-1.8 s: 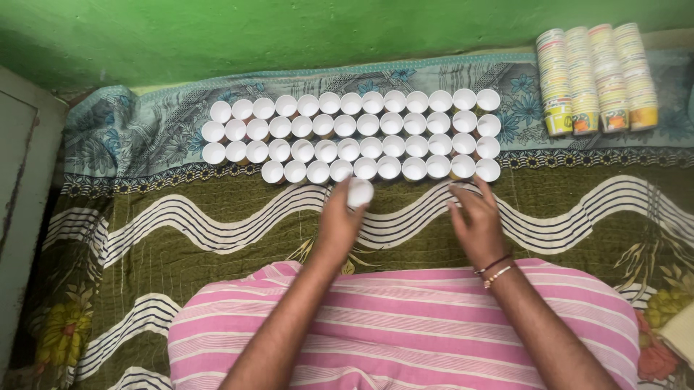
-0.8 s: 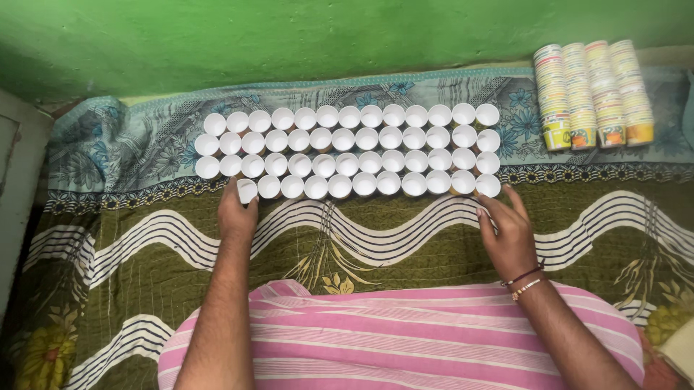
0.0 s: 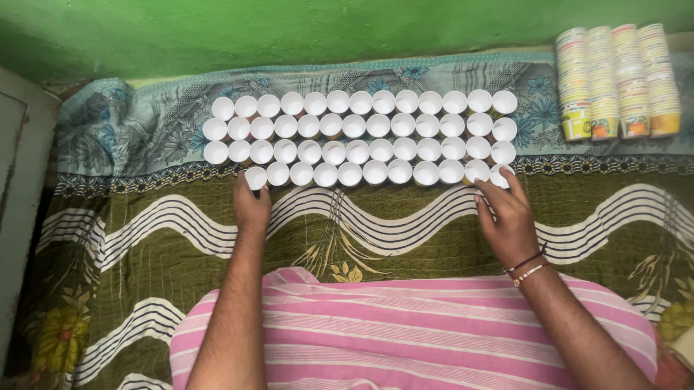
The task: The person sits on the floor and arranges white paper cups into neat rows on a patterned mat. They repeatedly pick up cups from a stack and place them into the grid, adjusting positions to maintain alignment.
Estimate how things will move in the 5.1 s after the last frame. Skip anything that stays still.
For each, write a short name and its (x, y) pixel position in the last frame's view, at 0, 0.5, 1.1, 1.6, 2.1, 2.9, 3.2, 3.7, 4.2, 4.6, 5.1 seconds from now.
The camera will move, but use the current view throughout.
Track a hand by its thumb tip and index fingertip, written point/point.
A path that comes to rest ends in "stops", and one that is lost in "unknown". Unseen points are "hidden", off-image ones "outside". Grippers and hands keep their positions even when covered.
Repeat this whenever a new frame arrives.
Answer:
white paper cup: (256, 178) (257, 174) (258, 172) (266, 163) stops
short stack of printed paper cups: (576, 116) (576, 116) (576, 116) (576, 116) (576, 116) (576, 116) (576, 116) (576, 116) (584, 97) (582, 94) (583, 120)
left hand: (265, 185)/(239, 166) (268, 183)/(241, 174) (270, 188)/(242, 176) (314, 179)/(294, 150) (387, 159)/(377, 122) (447, 130)/(449, 86) (457, 127)/(466, 82) (457, 127)/(476, 83) (457, 127)/(477, 85) (456, 126)/(475, 84) (449, 137)/(471, 94)
right hand: (478, 199)/(477, 183) (479, 196)/(478, 179) (478, 196)/(476, 180) (495, 191)/(491, 180) (548, 187)/(544, 181) (588, 165)/(585, 158) (596, 158)/(592, 149) (594, 145)/(591, 132) (576, 106)/(573, 95) (572, 104)/(570, 87) (570, 125)/(570, 111)

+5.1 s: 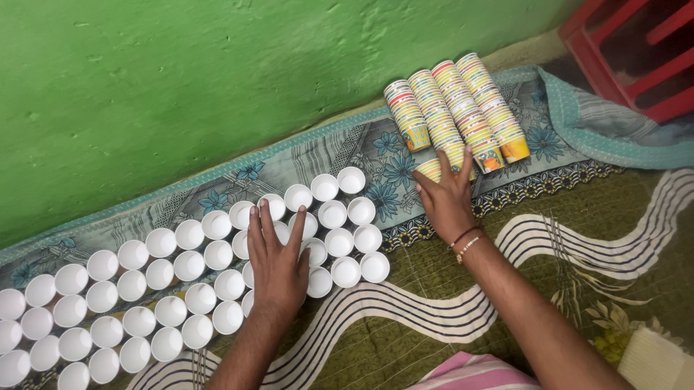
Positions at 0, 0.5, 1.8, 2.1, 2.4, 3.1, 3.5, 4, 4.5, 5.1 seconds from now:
short stack of printed paper cups: (433, 175) (444, 191) (389, 281) (359, 322) (334, 349) (304, 380) (304, 382) (298, 383) (320, 334) (312, 374)
left hand: (302, 254)/(302, 208) (297, 257)/(297, 213) (255, 345)/(229, 297) (284, 384)/(244, 335) outside/(289, 354) outside/(249, 369) outside outside outside/(244, 381) outside/(272, 340)
right hand: (420, 190)/(414, 177) (432, 206)/(427, 180) (365, 290)/(363, 256) (336, 332)/(336, 295) (310, 358)/(313, 316) (333, 345)/(320, 306) (316, 349)/(301, 324) (307, 376)/(280, 346) (294, 378)/(309, 307) outside/(287, 368)

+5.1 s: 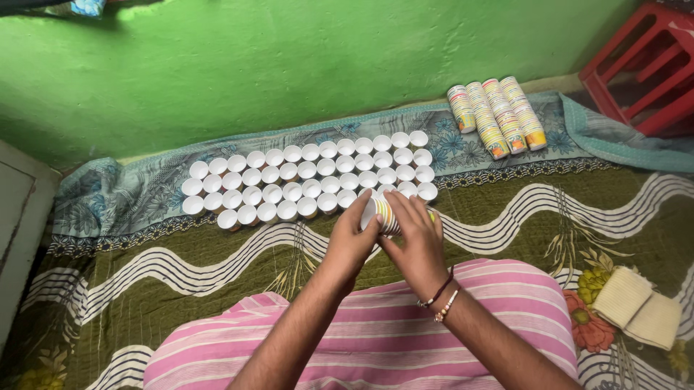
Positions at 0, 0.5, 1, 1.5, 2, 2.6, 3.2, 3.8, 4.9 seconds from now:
short stack of printed paper cups: (393, 213) (389, 223) (387, 226) (395, 226) (415, 218) (405, 214) (390, 219) (367, 216) (374, 220)
white paper cup: hidden hidden hidden (369, 224) (321, 218) (255, 226) (215, 236) (195, 248) (204, 239)
left hand: (381, 218)/(371, 192) (383, 229)/(374, 199) (381, 234)/(374, 201) (378, 232)/(371, 203) (328, 226)/(313, 198) (262, 234)/(245, 209) (223, 243)/(203, 222) (206, 252)/(179, 237) (221, 261)/(196, 248)
right hand: (379, 238)/(387, 192) (378, 234)/(382, 200) (379, 244)/(379, 202) (379, 245)/(382, 203) (393, 238)/(404, 198) (389, 234)/(395, 196) (380, 236)/(384, 199) (357, 233)/(360, 197) (364, 238)/(366, 202)

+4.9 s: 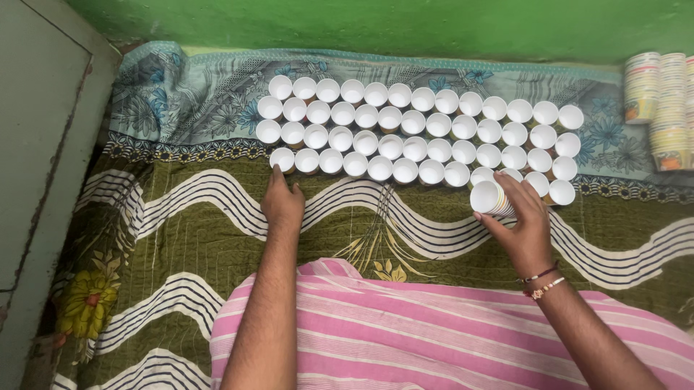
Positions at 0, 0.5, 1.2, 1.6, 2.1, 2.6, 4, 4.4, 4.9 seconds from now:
short stack of printed paper cups: (497, 200) (488, 203) (479, 205) (476, 207) (479, 209) (479, 211) (509, 204) stops
white paper cup: (282, 159) (285, 155) (295, 149) stops
white paper cup: hidden hidden hidden hidden (482, 205) (481, 207) (272, 168) (269, 158) (268, 147)
left hand: (295, 188)/(273, 166) (301, 184)/(275, 158) (350, 165)/(335, 142) (482, 210)/(473, 169) (474, 215)/(464, 174) (472, 216)/(464, 177) (283, 179)/(260, 152) (282, 180)/(263, 167) (282, 176)/(258, 155)
right hand: (475, 217)/(495, 176) (467, 220)/(487, 177) (458, 223)/(476, 181) (470, 223)/(474, 183) (466, 228)/(477, 184) (467, 230)/(476, 186) (490, 221)/(508, 181) stops

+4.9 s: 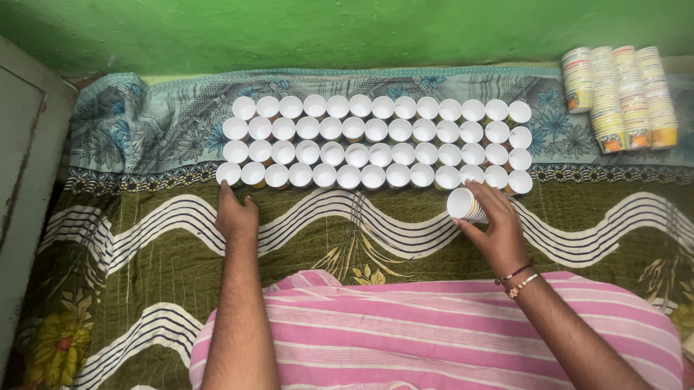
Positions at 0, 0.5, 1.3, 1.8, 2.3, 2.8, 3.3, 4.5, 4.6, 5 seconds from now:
short stack of printed paper cups: (472, 206) (446, 210) (426, 218) (423, 217) (422, 217) (431, 214) (431, 211) (433, 212) (431, 212) (428, 217)
left hand: (249, 200)/(222, 181) (286, 188)/(272, 171) (419, 223)/(407, 190) (415, 223)/(405, 190) (416, 222)/(407, 192) (420, 219)/(414, 186) (419, 220)/(415, 187) (412, 208)/(411, 191) (409, 209)/(420, 213) (403, 212)/(408, 222)
right hand: (455, 223)/(466, 182) (430, 228)/(441, 187) (417, 234)/(416, 194) (416, 237)/(413, 193) (417, 237)/(416, 195) (418, 234)/(422, 193) stops

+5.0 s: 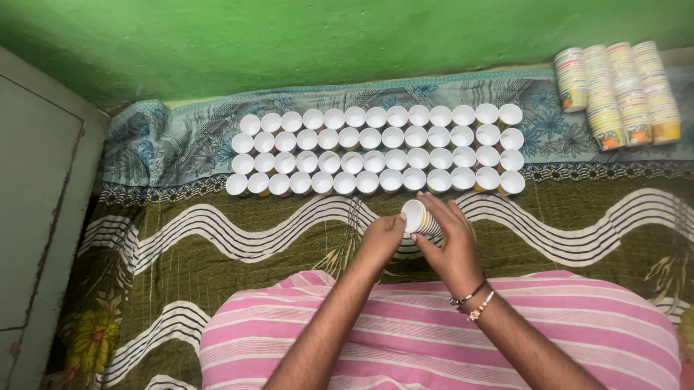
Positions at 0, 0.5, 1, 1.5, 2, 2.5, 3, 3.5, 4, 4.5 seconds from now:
short stack of printed paper cups: (426, 219) (448, 214) (475, 211) (474, 208) (472, 207) (467, 211) (452, 210) (442, 214) (438, 213) (443, 217)
white paper cup: (412, 216) (371, 208) (240, 210) (228, 209) stops
left hand: (403, 216)/(410, 225) (359, 206)/(364, 216) (232, 213)/(235, 222) (230, 219)/(214, 213) (244, 225)/(231, 214) (247, 227)/(232, 212) (281, 213)/(271, 197) (441, 216)/(431, 186) (431, 214)/(419, 186) (431, 218)/(424, 190)
right hand: (413, 235)/(419, 196) (431, 234)/(442, 195) (461, 226)/(471, 190) (459, 222)/(470, 185) (457, 221)/(467, 184) (454, 225)/(464, 188) (439, 226)/(448, 187) (435, 231)/(436, 193) stops

